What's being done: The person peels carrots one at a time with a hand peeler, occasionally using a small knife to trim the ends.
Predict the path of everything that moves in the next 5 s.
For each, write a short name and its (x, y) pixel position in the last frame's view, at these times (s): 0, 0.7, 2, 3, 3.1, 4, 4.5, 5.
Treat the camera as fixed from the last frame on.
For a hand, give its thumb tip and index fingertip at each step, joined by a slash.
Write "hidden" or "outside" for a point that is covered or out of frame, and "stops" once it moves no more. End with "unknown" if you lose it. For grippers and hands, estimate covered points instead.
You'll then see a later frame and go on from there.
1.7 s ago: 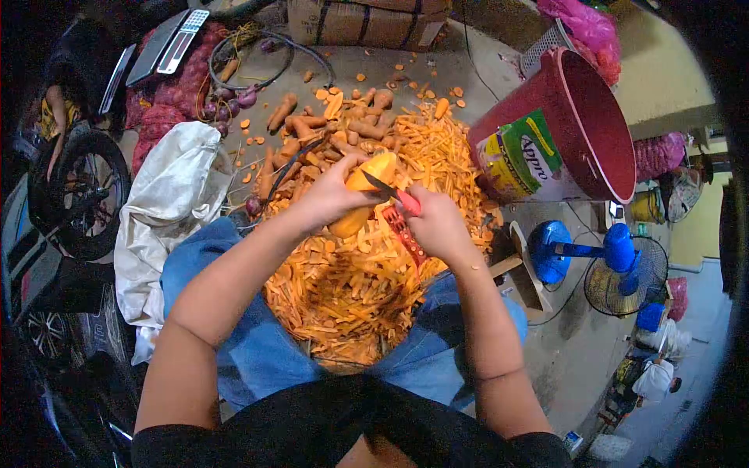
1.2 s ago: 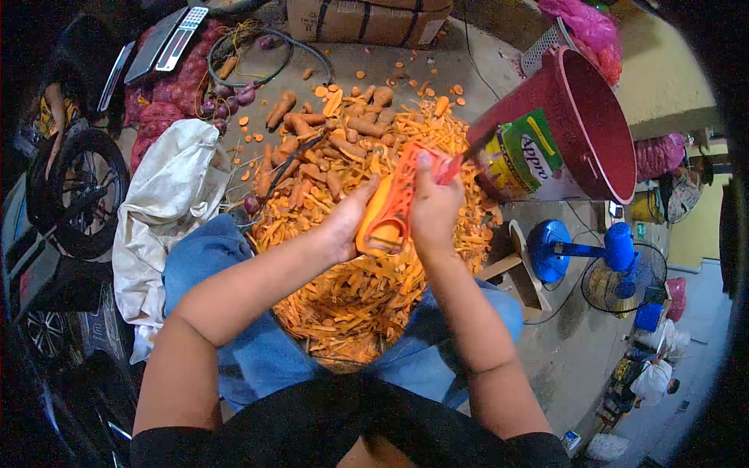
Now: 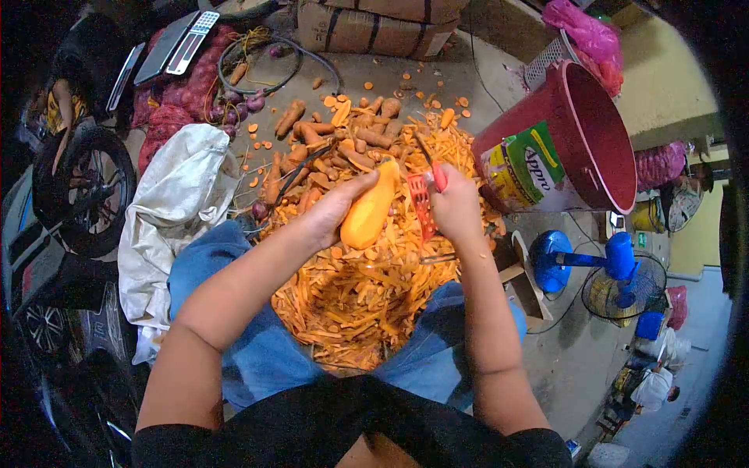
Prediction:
orange plastic hand peeler: (423, 211) (428, 255) (411, 232) (597, 228) (617, 241) (565, 201) (528, 186) (465, 176)
small red-handled knife: (433, 166) hidden (408, 194) (572, 229) (597, 237) (594, 194) (570, 166) (513, 159)
large thick carrot: (370, 206) (403, 228) (386, 185) hidden hidden hidden hidden hidden
medium carrot: (372, 137) (372, 137) (372, 137) (372, 137) (372, 137) (372, 137) (384, 135) (410, 186)
left hand: (372, 173)/(389, 187) (403, 254)/(421, 211) (381, 214)/(385, 179) (337, 264)/(328, 255) (348, 266)/(341, 256) (370, 144)/(365, 137) (376, 139)/(379, 132) (415, 160)/(434, 177)
right hand: (428, 178)/(438, 183) (409, 211)/(407, 211) (413, 202)/(419, 198) (610, 198)/(599, 189) (630, 221)/(622, 213) (582, 178)/(574, 177) (548, 158)/(541, 160) (495, 147)/(483, 157)

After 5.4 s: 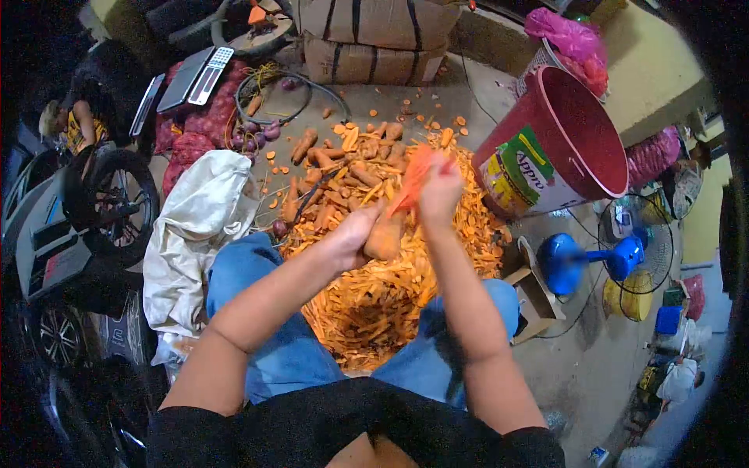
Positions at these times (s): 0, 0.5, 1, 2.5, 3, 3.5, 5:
orange plastic hand peeler: (413, 181) (417, 175) (415, 172) (454, 157) (466, 152) stops
small red-handled knife: (447, 166) (448, 161) (450, 157) (489, 148) (502, 147) (504, 149) (511, 149)
medium carrot: (386, 230) (392, 225) (391, 220) (402, 223) (407, 233) (403, 221) (400, 216)
left hand: (380, 201)/(401, 211) (390, 201)/(405, 214) (388, 193)/(405, 207) (397, 193)/(416, 207) (406, 202)/(422, 214) (397, 194)/(414, 205) (399, 193)/(416, 203)
right hand: (436, 157)/(431, 164) (441, 149)/(437, 159) (440, 146)/(435, 154) (474, 142)/(468, 149) (491, 138)/(480, 145) stops

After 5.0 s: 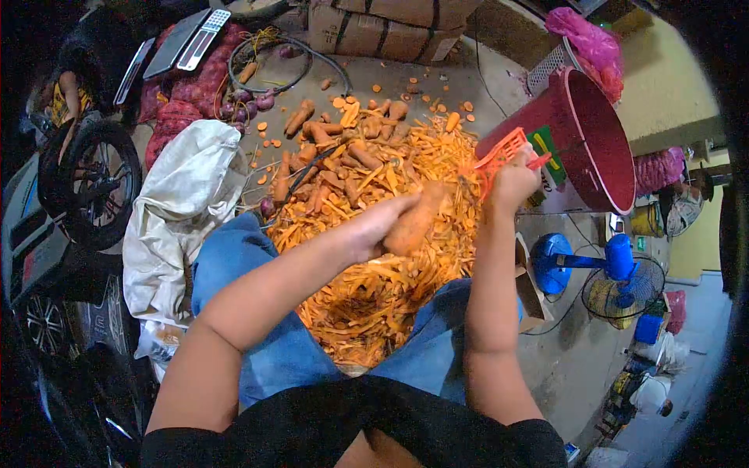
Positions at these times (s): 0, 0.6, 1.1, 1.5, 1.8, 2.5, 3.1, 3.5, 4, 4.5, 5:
orange plastic hand peeler: (496, 158) (432, 186) (499, 156) (475, 180) (423, 191) (423, 190) (474, 163) (418, 193) (411, 197) stops
small red-handled knife: (543, 160) (496, 165) (547, 161) (537, 168) (485, 168) (483, 163) (522, 155) (468, 172) (462, 172) (468, 172) (468, 176)
medium carrot: (415, 220) (406, 217) (421, 223) (409, 216) (402, 208) (406, 224) (414, 232) (404, 226) stops
left hand: (418, 194)/(434, 206) (406, 181)/(428, 194) (414, 193)/(431, 216) (404, 191)/(424, 206) (401, 181)/(425, 190) (408, 184)/(428, 201) (420, 199)/(435, 219) (402, 186)/(423, 203) (403, 182)/(425, 193) (404, 185)/(425, 201) (399, 184)/(422, 198)
right hand: (526, 146)/(514, 152) (471, 154)/(461, 161) (532, 144)/(522, 148) (508, 153)/(496, 162) (460, 154)/(449, 166) (467, 153)/(458, 156) (506, 143)/(495, 147) (453, 158)/(445, 165) (439, 160)/(435, 169) (453, 156)/(447, 161) (452, 163)/(443, 168)

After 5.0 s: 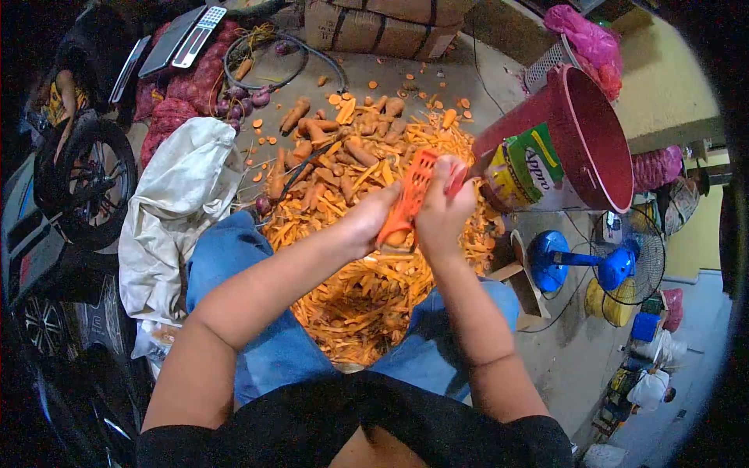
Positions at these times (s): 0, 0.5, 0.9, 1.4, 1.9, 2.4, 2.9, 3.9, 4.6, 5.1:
orange plastic hand peeler: (408, 197) (503, 158) (430, 234) (431, 263) (402, 232) (396, 229) (417, 254) (568, 203) (510, 192) (504, 191)
small red-handled knife: (465, 173) (550, 162) (441, 195) (432, 203) (427, 169) (401, 189) (419, 199) (574, 201) (553, 163) (546, 164)
medium carrot: (398, 227) (411, 238) (389, 184) (406, 250) (386, 187) (375, 178) (406, 233) (616, 138) hidden hidden
left hand: (395, 181)/(418, 196) (418, 205)/(429, 225) (390, 204)/(387, 180) (399, 268)/(417, 241) (382, 201)/(382, 172) (367, 199)/(369, 176) (398, 254)/(411, 230) (367, 214)/(362, 184) (365, 151)/(360, 160) (369, 143)/(366, 153)
right hand: (449, 160)/(439, 165) (534, 148)/(522, 147) (434, 207)/(434, 206) (424, 214)/(424, 219) (401, 186)/(393, 179) (402, 201)/(409, 202) (409, 205)/(411, 212) (602, 194)/(595, 178) (530, 157)/(527, 171) (520, 158)/(514, 166)

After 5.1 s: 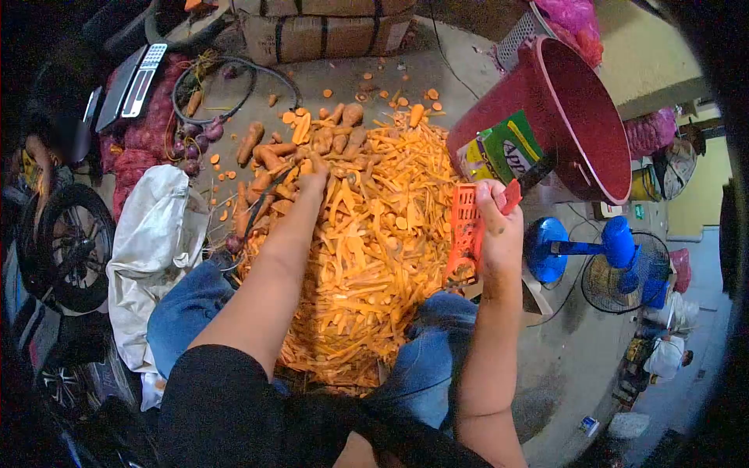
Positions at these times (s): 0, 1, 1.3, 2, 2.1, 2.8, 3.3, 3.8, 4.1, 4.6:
orange plastic hand peeler: (465, 230) (341, 258) (334, 254) (435, 193) (367, 233) (376, 217) (400, 207) (404, 198) (312, 282) (427, 191)
small red-handled knife: (521, 187) (412, 209) (385, 211) (494, 179) (431, 201) (432, 192) (455, 188) (456, 184) (359, 250) (477, 178)
long tapered carrot: (317, 165) (316, 304) (318, 302) (332, 310) (319, 280) (331, 309) (335, 312) (333, 307) (318, 304) (346, 308)
left hand: (323, 167)/(323, 177) (314, 263)/(336, 272) (313, 256)/(341, 271) (339, 279)/(364, 288) (321, 255)/(349, 264) (330, 267)/(356, 276) (338, 278)/(362, 285) (336, 267)/(362, 275) (326, 246)/(351, 252) (344, 274)/(368, 277)
right hand: (484, 184)/(476, 194) (365, 213)/(360, 231) (363, 202)/(362, 210) (457, 171)/(450, 176) (392, 197)/(385, 202) (410, 181)/(400, 182) (434, 176)/(422, 176) (433, 174)/(421, 176) (347, 230)/(344, 233) (456, 165)/(442, 175)

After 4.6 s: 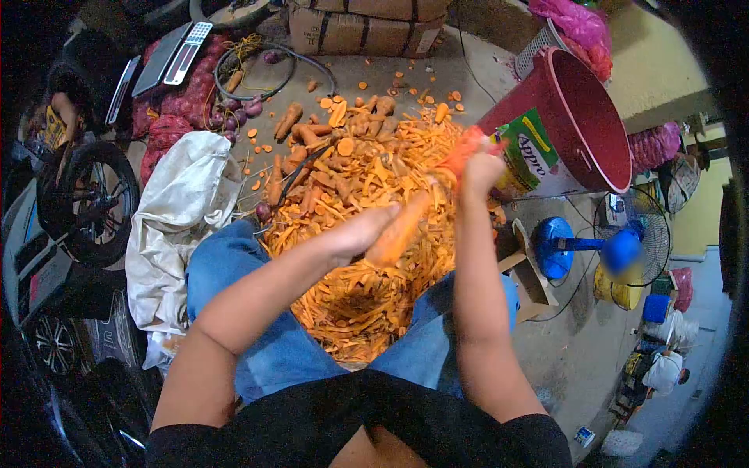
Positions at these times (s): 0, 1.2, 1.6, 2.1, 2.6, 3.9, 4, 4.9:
orange plastic hand peeler: (461, 153) (455, 152) (472, 152) (468, 151) (454, 154) (466, 151) (465, 152) (478, 150)
small red-handled knife: (500, 145) (503, 143) (513, 148) (511, 146) (503, 144) (514, 146) (522, 144) (523, 149)
long tapered carrot: (399, 229) (388, 211) (403, 235) (401, 236) (375, 207) (397, 230) (385, 217) (400, 232)
left hand: (398, 203)/(413, 215) (387, 188)/(409, 202) (400, 203)/(417, 214) (395, 206)/(410, 221) (373, 183)/(389, 198) (397, 209)/(410, 224) (388, 193)/(405, 208) (399, 206)/(413, 224)
right hand: (484, 134)/(473, 142) (480, 132)/(473, 135) (496, 139)/(489, 144) (491, 135)/(482, 143) (477, 134)/(465, 147) (486, 137)/(480, 142) (492, 135)/(482, 135) (494, 138)/(487, 142)

